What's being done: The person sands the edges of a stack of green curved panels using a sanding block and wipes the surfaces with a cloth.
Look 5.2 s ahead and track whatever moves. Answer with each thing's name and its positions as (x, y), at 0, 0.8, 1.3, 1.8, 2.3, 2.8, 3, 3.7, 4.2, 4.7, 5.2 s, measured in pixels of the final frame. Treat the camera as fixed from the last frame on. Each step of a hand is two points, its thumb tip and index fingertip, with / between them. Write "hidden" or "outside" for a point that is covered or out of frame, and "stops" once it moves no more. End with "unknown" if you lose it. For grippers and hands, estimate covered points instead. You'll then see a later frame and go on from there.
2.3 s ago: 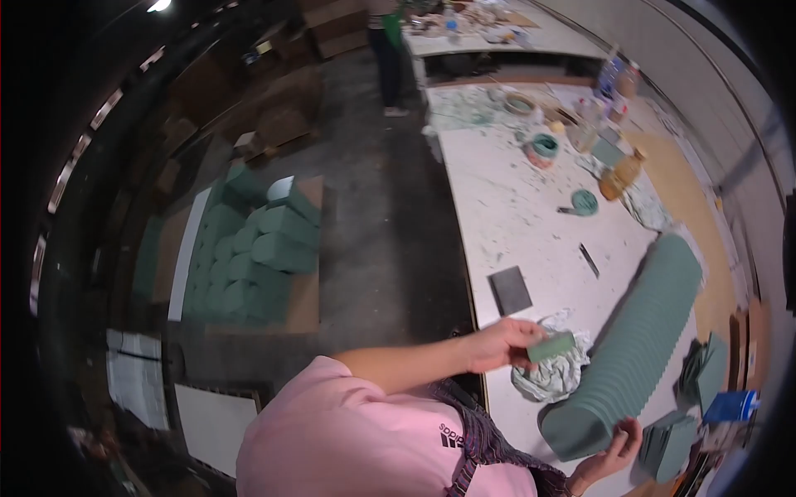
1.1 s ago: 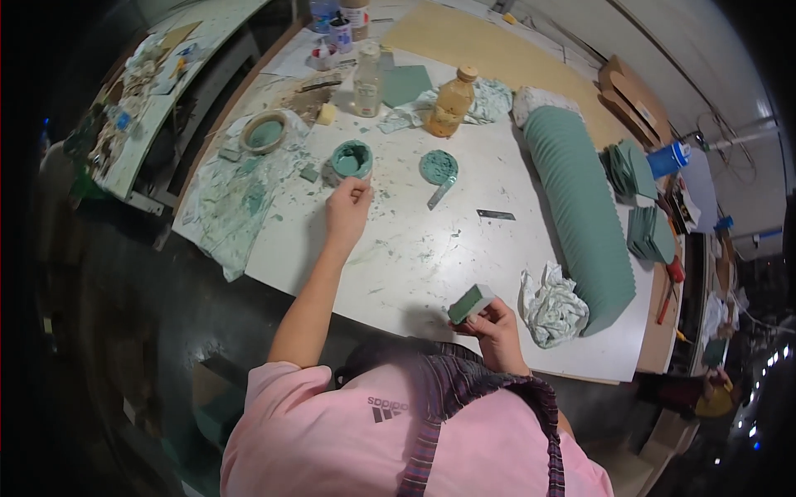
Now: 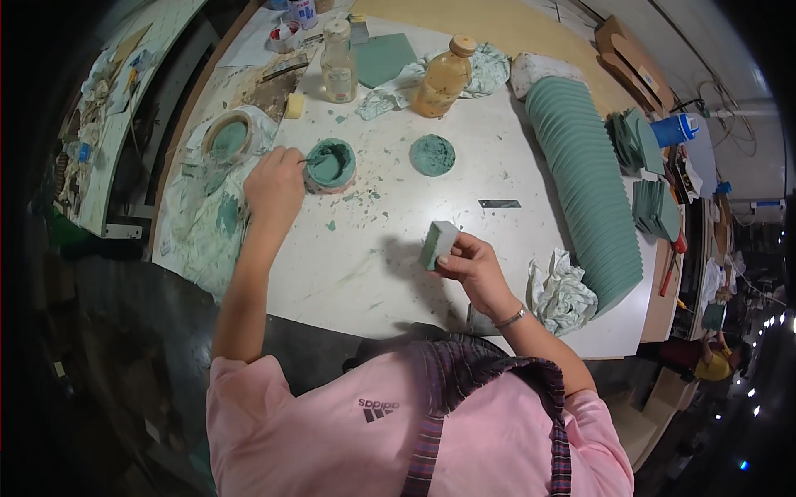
grey and green sanding sponge block: (438, 245) (389, 200) (377, 184) (363, 167) (358, 173) (363, 173) (369, 168) (353, 172) (355, 167) (360, 164) (352, 169)
paste-coated metal spatula blade: (316, 160) (324, 160) (321, 165) (315, 168) (317, 164) (322, 160) (320, 165) (306, 162) (332, 184) (327, 174) (325, 178)
left hand: (301, 165)/(298, 163) (311, 159)/(309, 161) (310, 163)/(308, 165) (291, 166)/(289, 171) (292, 167)/(292, 167) (315, 161)/(310, 163) (307, 166)/(305, 166) (291, 166)/(290, 168) (327, 202)/(326, 204) (316, 201)/(317, 200) (311, 193)/(308, 195)
right hand: (439, 257)/(433, 237) (396, 210)/(388, 208) (387, 192)/(377, 192) (378, 172)/(368, 171) (372, 171)/(356, 176) (381, 171)/(368, 179) (386, 168)/(373, 177) (372, 172)/(358, 179) (372, 167)/(359, 172) (376, 167)/(361, 170) (371, 173)/(356, 178)

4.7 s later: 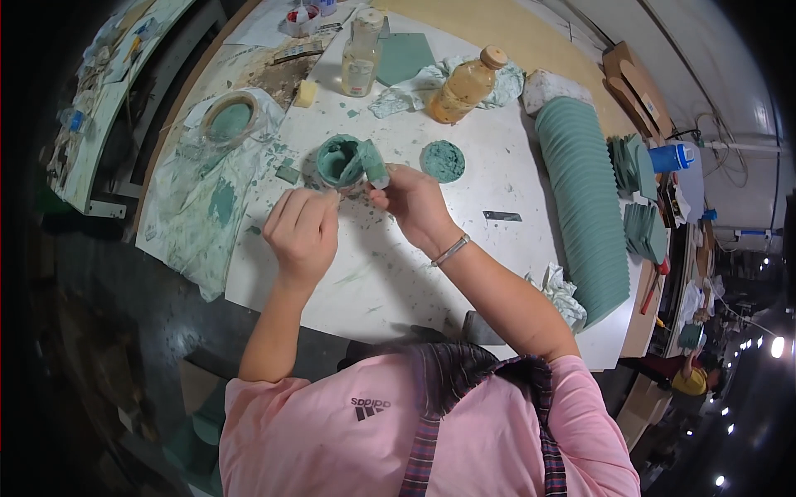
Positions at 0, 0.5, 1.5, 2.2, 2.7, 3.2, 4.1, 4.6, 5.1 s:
grey and green sanding sponge block: (373, 164) (365, 168) (365, 173) (393, 183) (432, 263) (514, 271) (577, 174) (560, 182) (573, 164)
long stack of green curved panels: (585, 207) (585, 207) (585, 207) (585, 207) (585, 207) (585, 207) (544, 215) stops
left hand: (329, 199)/(331, 198) (319, 189)/(316, 190) (323, 187)/(321, 189) (307, 178)/(300, 174) (428, 270)/(437, 250) (515, 279)/(510, 254) (570, 179)/(577, 167) (558, 187)/(561, 175) (570, 172)/(571, 158)
right hand: (389, 168)/(373, 171) (384, 175)/(368, 178) (385, 178)/(367, 183) (406, 196)/(391, 182) (451, 271)/(433, 272) (587, 325)/(585, 314) (605, 313)/(607, 302) stops

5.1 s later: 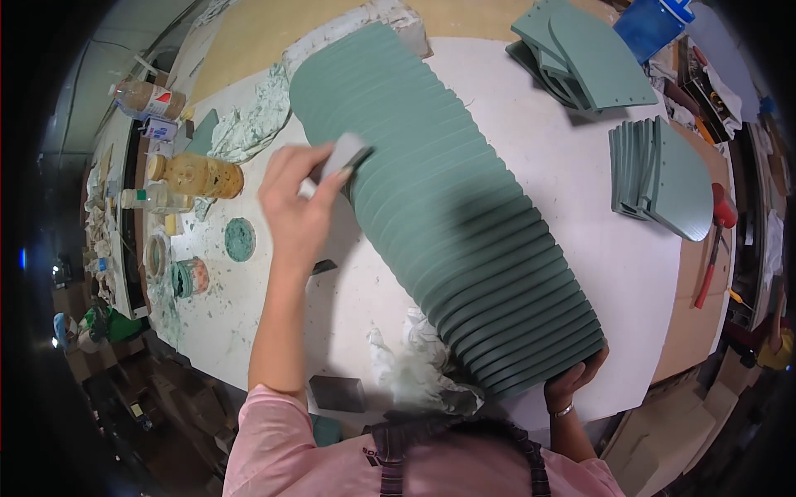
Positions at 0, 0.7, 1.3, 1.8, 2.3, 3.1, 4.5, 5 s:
grey and green sanding sponge block: (343, 158) (399, 126) (353, 152) (415, 159) (488, 121) (340, 215) (337, 186) (348, 137)
long stack of green curved panels: (444, 209) (450, 211) (444, 214) (444, 214) (446, 219) (446, 220) (461, 202) (459, 203)
left hand: (339, 176)/(328, 155) (389, 137)/(393, 110) (350, 170)/(346, 140) (384, 186)/(382, 155) (464, 134)/(468, 109) (338, 231)/(331, 208) (341, 191)/(327, 180) (353, 152)/(345, 134)

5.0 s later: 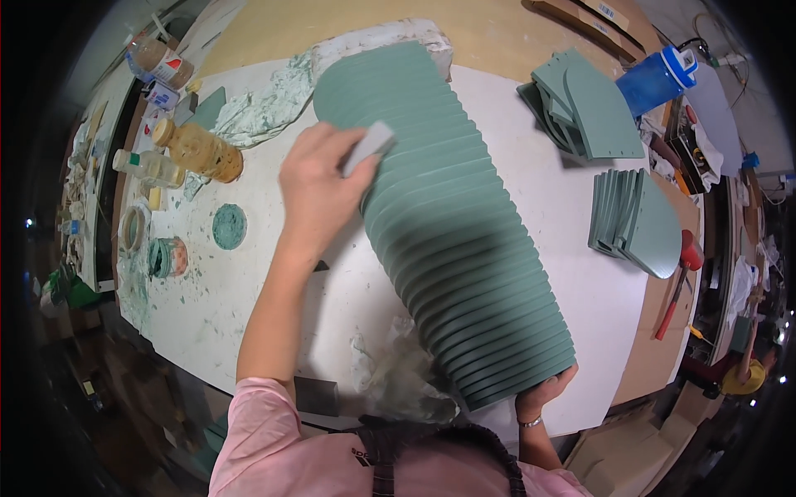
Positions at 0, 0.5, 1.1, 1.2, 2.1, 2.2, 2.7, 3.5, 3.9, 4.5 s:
grey and green sanding sponge block: (369, 145) (340, 133) (370, 88) (389, 73) (341, 87) (368, 76) (333, 115) (311, 125) (327, 91) (326, 62)
left hand: (371, 160)/(366, 141) (351, 144)/(341, 130) (362, 95)/(359, 77) (376, 83)/(375, 65) (328, 94)/(342, 71) (344, 87)/(354, 65) (316, 130)/(320, 108) (307, 140)/(305, 119) (329, 100)/(324, 86) (353, 63)/(328, 69)

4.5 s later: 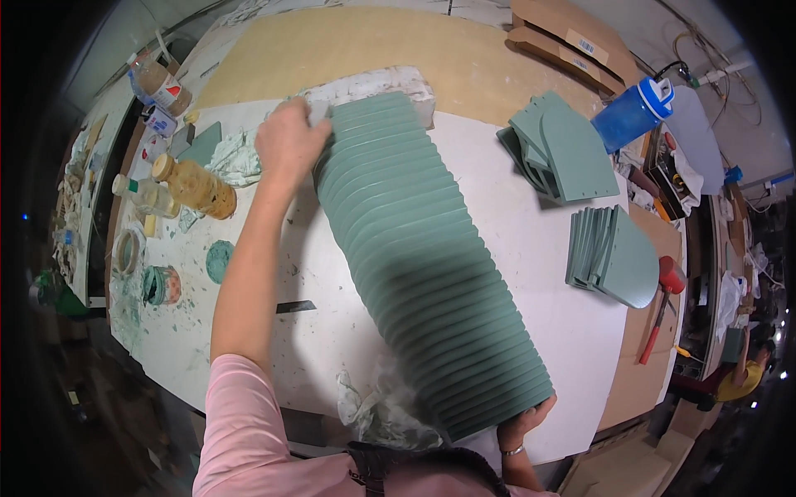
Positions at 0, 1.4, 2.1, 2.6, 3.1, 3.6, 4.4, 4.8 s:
grey and green sanding sponge block: (316, 112) (213, 270) stops
crumpled white wiping cloth: (383, 405) (383, 405) (436, 215) (427, 205) (368, 237) (539, 243) (360, 304) (389, 233)
long stack of green curved panels: (425, 261) (432, 266) (433, 283) (432, 287) (427, 285) stops
left hand: (340, 113)/(318, 118) (322, 342)/(317, 319) (430, 198)/(444, 174) (420, 210)/(423, 185) (356, 234)/(366, 215) (531, 246)/(566, 243) (363, 282)/(367, 265) (385, 242)/(385, 222)
right hand: (535, 402)/(538, 383) (538, 396)/(546, 374) (528, 396)/(540, 373) (525, 400)/(536, 377) (523, 401)/(537, 379) stops

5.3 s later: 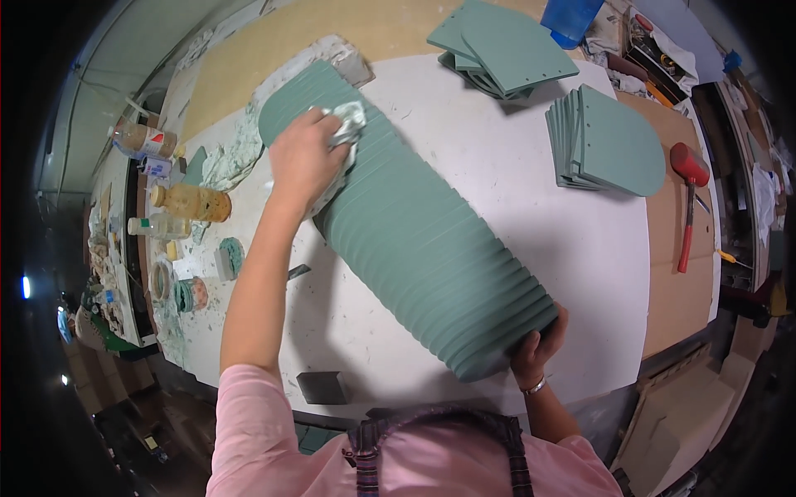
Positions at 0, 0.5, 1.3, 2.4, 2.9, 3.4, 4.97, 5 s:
crumpled white wiping cloth: (336, 147) (315, 155) (293, 161) (329, 147) (329, 156) (303, 239) (311, 253) (311, 253)
left hand: (352, 137)/(342, 127) (340, 142)/(337, 132) (297, 167)/(297, 149) (327, 157)/(325, 140) (339, 171)/(336, 160) (304, 264)/(283, 244) (334, 246)/(326, 243) (334, 238)/(325, 235)
right hand: (534, 330)/(551, 300) (558, 301)/(568, 271) (401, 139)/(398, 129) (406, 141)/(405, 129) (406, 140)/(404, 129) (405, 138)/(404, 130) (411, 132)/(409, 119) (413, 132)/(410, 118)

